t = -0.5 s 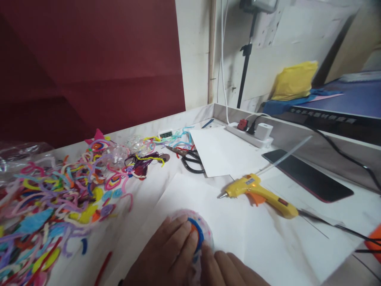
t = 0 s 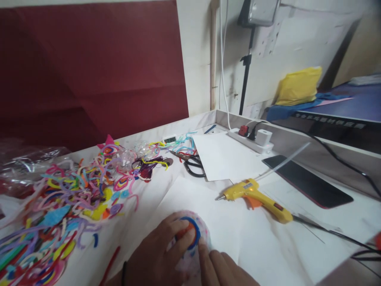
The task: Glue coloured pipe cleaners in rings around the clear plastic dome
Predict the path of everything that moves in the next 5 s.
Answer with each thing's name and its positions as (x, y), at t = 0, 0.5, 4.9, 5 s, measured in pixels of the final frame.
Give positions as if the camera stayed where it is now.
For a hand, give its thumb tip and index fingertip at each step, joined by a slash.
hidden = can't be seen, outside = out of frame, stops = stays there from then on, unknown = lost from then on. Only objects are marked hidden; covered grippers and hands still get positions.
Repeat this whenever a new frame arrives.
clear plastic dome with orange top: (190, 241) (186, 242) (181, 230) (180, 228)
blue pipe cleaner: (197, 231) (193, 230) (186, 222) (185, 220)
left hand: (189, 260)/(195, 235) (192, 264)/(191, 232) (178, 250)/(183, 214) (177, 248)/(181, 212)

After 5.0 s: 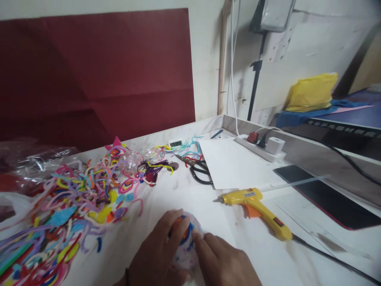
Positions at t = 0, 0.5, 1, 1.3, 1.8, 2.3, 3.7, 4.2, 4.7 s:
clear plastic dome with orange top: (186, 238) (183, 232) (178, 233) (180, 235) (183, 233) (186, 233) (183, 233) (183, 236) (183, 240)
blue pipe cleaner: (192, 230) (187, 223) (186, 223) (189, 224) (192, 221) (191, 221) (191, 226) stops
left hand: (181, 260)/(187, 222) (191, 255)/(183, 213) (170, 240)/(173, 210) (179, 244)/(179, 213) (181, 247)/(187, 220) (184, 249)/(191, 221) (186, 245)/(193, 224) unknown
right hand: (195, 255)/(191, 235) (200, 238)/(189, 233) (200, 240)/(186, 227) (201, 232)/(191, 231) (199, 227)/(196, 238) (198, 230)/(195, 240) (203, 248)/(189, 241) (202, 247)/(188, 241) (203, 238)/(192, 242)

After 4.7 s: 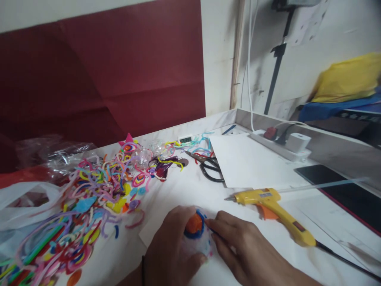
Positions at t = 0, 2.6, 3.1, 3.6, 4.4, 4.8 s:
clear plastic dome with orange top: (195, 234) (197, 228) (196, 233) (190, 236) (197, 239) (195, 244)
blue pipe cleaner: (203, 222) (206, 222) (204, 226) (201, 228) (207, 230) (204, 236)
white paper sheet: (201, 233) (203, 227) (202, 231) (200, 236) (204, 237) (204, 240)
left hand: (204, 254)/(195, 211) (201, 243)/(207, 222) (197, 242)/(205, 218) (190, 254)/(192, 208) (200, 256)/(199, 216) (198, 260)/(200, 221)
right hand: (214, 234)/(203, 237) (214, 241)/(204, 249) unknown

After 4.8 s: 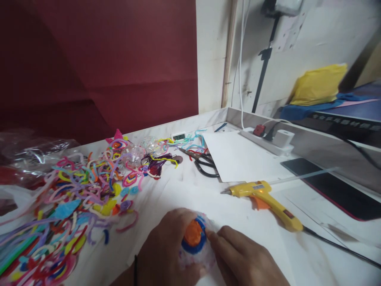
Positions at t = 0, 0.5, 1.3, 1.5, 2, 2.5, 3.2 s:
left hand: (198, 257)/(199, 216) (196, 261)/(199, 220) (190, 262)/(194, 213) (191, 263)/(200, 217) (196, 261)/(203, 222) stops

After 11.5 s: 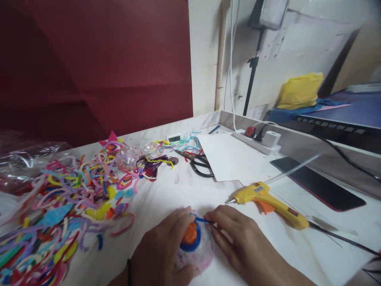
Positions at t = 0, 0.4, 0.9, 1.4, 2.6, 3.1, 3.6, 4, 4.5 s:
right hand: (212, 224)/(203, 227) (210, 232)/(203, 238) (209, 233)/(204, 244) (209, 239)/(203, 248) (206, 234)/(199, 236) (208, 231)/(206, 252) (208, 234)/(205, 252) (207, 230)/(205, 249) (209, 233)/(211, 247)

